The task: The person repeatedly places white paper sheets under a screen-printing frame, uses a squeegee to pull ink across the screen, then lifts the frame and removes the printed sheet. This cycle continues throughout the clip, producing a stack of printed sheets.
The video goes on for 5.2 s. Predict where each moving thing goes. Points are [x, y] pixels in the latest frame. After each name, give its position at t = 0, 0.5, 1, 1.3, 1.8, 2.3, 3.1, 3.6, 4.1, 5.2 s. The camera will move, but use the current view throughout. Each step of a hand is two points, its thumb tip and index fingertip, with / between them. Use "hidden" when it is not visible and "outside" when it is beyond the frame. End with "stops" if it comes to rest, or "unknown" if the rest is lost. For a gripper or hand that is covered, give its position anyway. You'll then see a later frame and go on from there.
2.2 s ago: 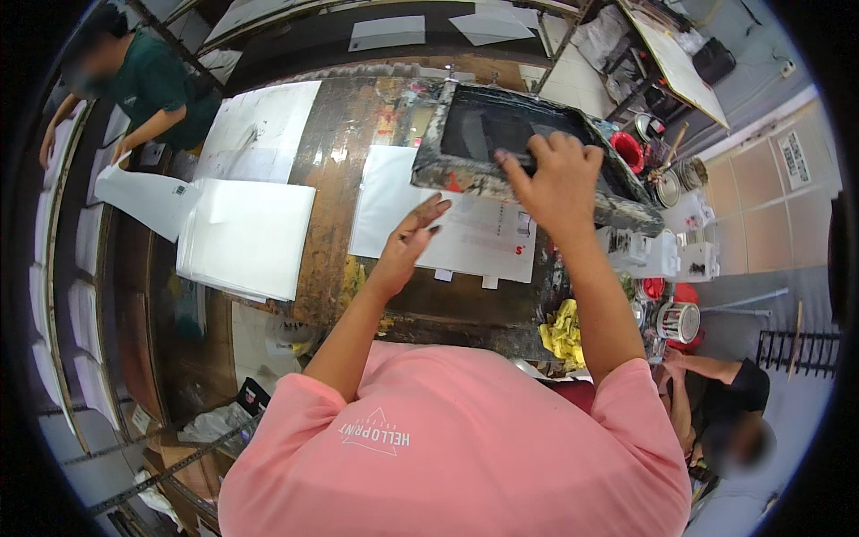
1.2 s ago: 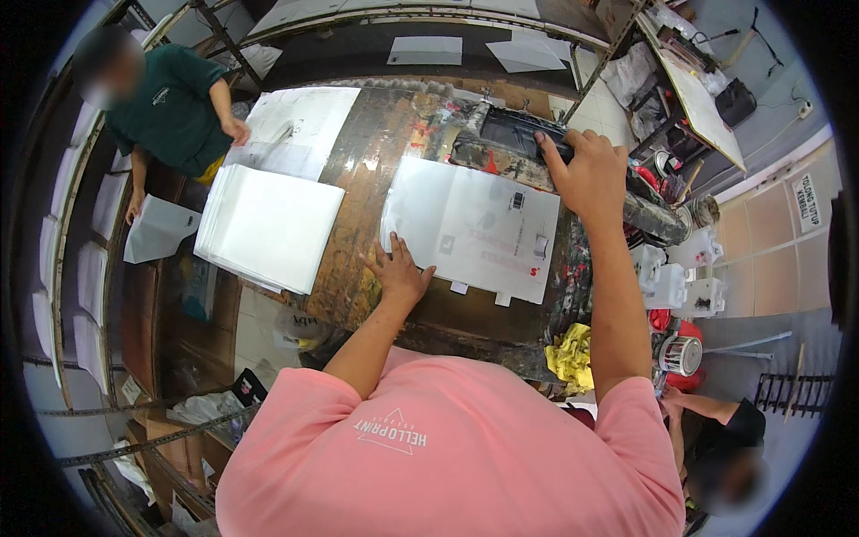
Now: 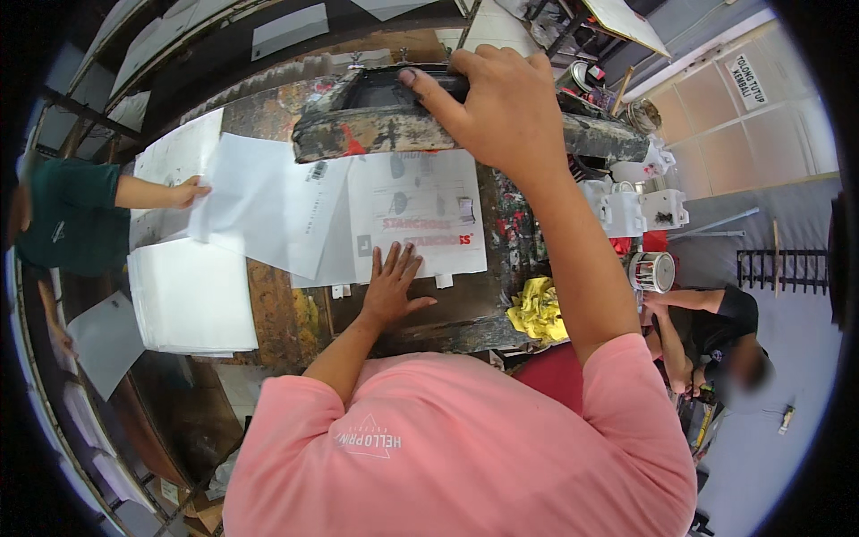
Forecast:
ink-stained screen-printing frame: [463, 121] [463, 127] [454, 170] [443, 177] [441, 178] [447, 173] [459, 105] [456, 112] [453, 135] [450, 104]
small black squeegee: [450, 83] [449, 94] [449, 208] [451, 252] [433, 162] [449, 243] [459, 66] [449, 92] [455, 118] [526, 118]
white paper sheet: [396, 222] [396, 222] [396, 222] [396, 222] [396, 222] [396, 222] [377, 216] [259, 239] [106, 427] [106, 427]
left hand: [431, 299]/[417, 256] [435, 301]/[425, 255] [298, 265]/[356, 246] [334, 268]/[378, 277] [343, 273]/[381, 283] [328, 276]/[367, 267] [300, 254]/[293, 260] [186, 264]/[173, 269] [295, 369]/[287, 367] [168, 287]/[155, 288]
right hand: [410, 89]/[458, 74] [414, 95]/[458, 78] [435, 214]/[444, 185] [453, 264]/[443, 242] [432, 176]/[423, 159] [434, 257]/[448, 227] [420, 61]/[467, 59] [414, 96]/[461, 89] [433, 118]/[466, 106] [513, 120]/[525, 112]

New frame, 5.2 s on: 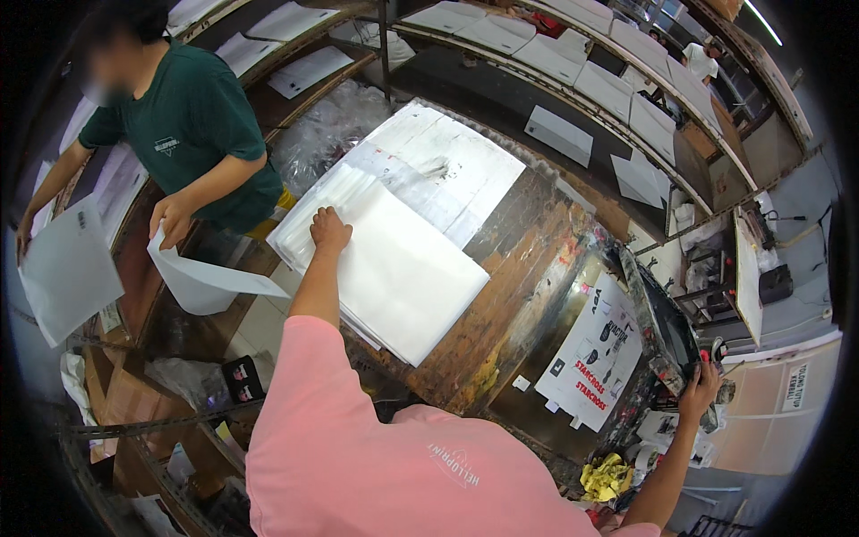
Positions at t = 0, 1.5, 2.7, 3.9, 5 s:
ink-stained screen-printing frame: [660, 322] [662, 334] [695, 342] [678, 355] [676, 347]
small black squeegee: [702, 369] [695, 370] [709, 331] [700, 348] [702, 350]
bundle of white paper sheets: [389, 262] [389, 271] [584, 343] [561, 342] [560, 338]
left hand: [345, 228]/[330, 213] [348, 216]/[339, 204] [552, 292]/[541, 278] [526, 310]/[508, 282] [482, 333]/[483, 314]
right hand: [698, 367]/[702, 365] [694, 367]/[697, 366] [710, 326]/[710, 323] [695, 344]/[702, 340] [696, 343]/[701, 344]

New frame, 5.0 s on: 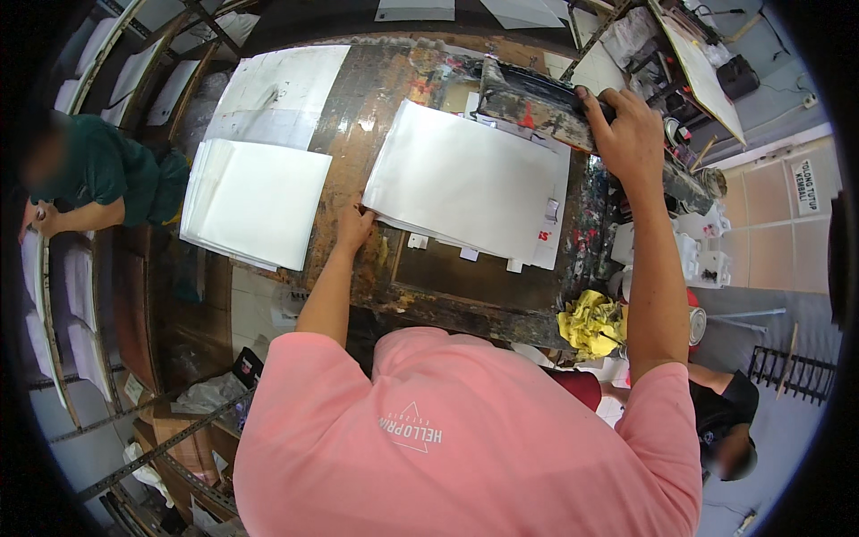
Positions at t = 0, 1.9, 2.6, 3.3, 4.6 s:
bundle of white paper sheets: [463, 181] [457, 197] [465, 192] [464, 197] [460, 198]
left hand: [372, 211]/[367, 194] [387, 191]/[372, 178] [462, 212]/[457, 178] [509, 239]/[513, 211] [529, 254]/[536, 216]

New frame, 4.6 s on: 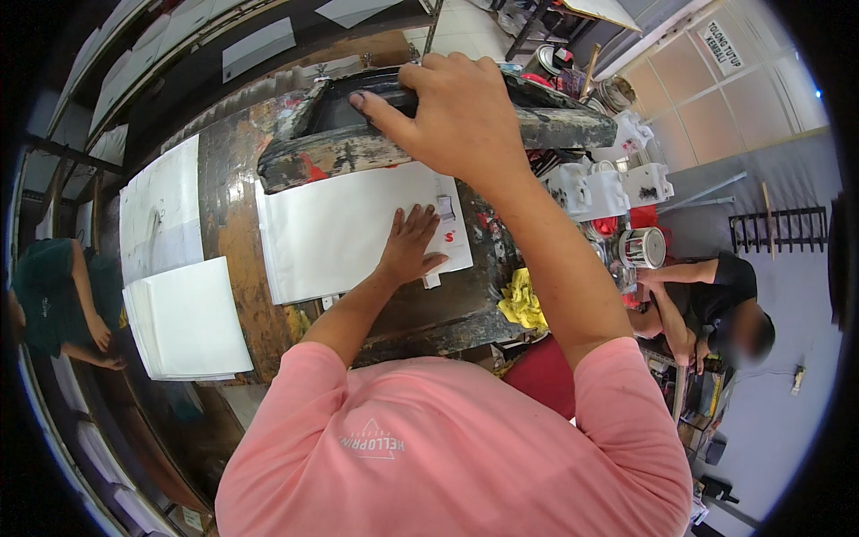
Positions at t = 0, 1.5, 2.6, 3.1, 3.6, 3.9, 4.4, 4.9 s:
ink-stained screen-printing frame: [423, 124] [413, 123] [422, 174] stops
small black squeegee: [399, 102] [408, 93] [429, 212] [404, 103] [414, 150] [433, 251] [430, 262] [405, 146]
left hand: [444, 257]/[436, 217] [415, 294]/[398, 263] [306, 273]/[359, 263] [338, 290]/[379, 287] [335, 290]/[374, 282] [327, 280]/[370, 276] [334, 277]/[374, 282] [336, 283]/[376, 288]
right hand: [364, 108]/[409, 88] [371, 98]/[408, 77] [429, 227]/[420, 203] [404, 116]/[394, 102] [413, 162]/[403, 145] [431, 257]/[422, 240] [432, 267]/[418, 248] [408, 162]/[399, 146]

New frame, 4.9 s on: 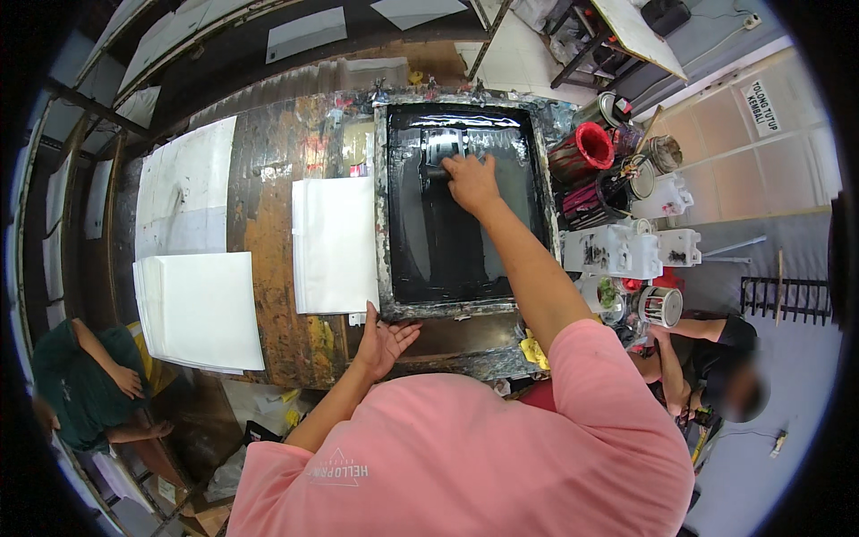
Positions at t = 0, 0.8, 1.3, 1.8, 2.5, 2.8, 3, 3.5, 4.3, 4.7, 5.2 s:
ink-stained screen-printing frame: [463, 208] [511, 181] [505, 162] [499, 174] [500, 168] [502, 167] [505, 166] [500, 162] [488, 172] [465, 207] [465, 207]
small black squeegee: [454, 170] [498, 167] [507, 133] [488, 157] [504, 140] [495, 146] [492, 149] [496, 150] [482, 194] [466, 286] [451, 175]
white paper sheet: hidden [400, 252] [392, 249] [355, 275] [193, 460] stops
left hand: [367, 300]/[402, 308] [387, 288]/[354, 254] [383, 309]/[339, 284] [293, 298]/[266, 288] [473, 290]/[447, 256] [469, 281]/[447, 251] [461, 273]/[446, 246] [444, 288]/[433, 259] [361, 292]/[383, 244] [358, 293]/[388, 305] [364, 298]/[402, 308]
right hand: [454, 187]/[448, 169] [460, 171]/[506, 156] [469, 135]/[508, 116] [459, 164]/[499, 140] [465, 146]/[508, 120] [461, 151]/[506, 129] [461, 157]/[502, 133] [463, 157]/[503, 127] [454, 203]/[490, 165] [465, 298]/[455, 277] [454, 188]/[446, 169]

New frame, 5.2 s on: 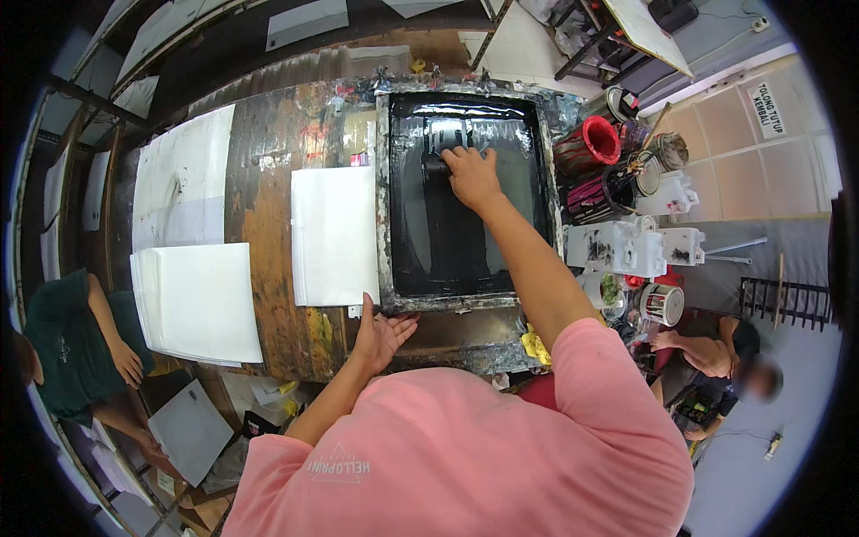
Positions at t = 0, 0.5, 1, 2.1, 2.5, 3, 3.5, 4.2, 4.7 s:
ink-stained screen-printing frame: [466, 199] [489, 204] [514, 161] [509, 157] [503, 162] [509, 159] [505, 163] [465, 195] [465, 195]
small black squeegee: [452, 165] [472, 263] [503, 126] [491, 128] [494, 130] [486, 142] [488, 160] [459, 262] [468, 213]
white paper sheet: [336, 236] [336, 236] [395, 236] [195, 486] stops
left hand: [363, 291]/[402, 300] [318, 302]/[386, 279] [380, 308]/[338, 279] [426, 290]/[424, 263] [439, 289]/[430, 259] [436, 282]/[421, 251] [438, 290]/[420, 252] [364, 287]/[397, 297] [363, 295]/[400, 301]
right hand: [456, 178]/[447, 159] [448, 271]/[480, 241] [466, 128]/[505, 104] [457, 133]/[500, 101] [457, 135]/[502, 109] [451, 152]/[496, 126] [450, 174]/[497, 142] [457, 275]/[450, 253] [460, 230]/[457, 208]

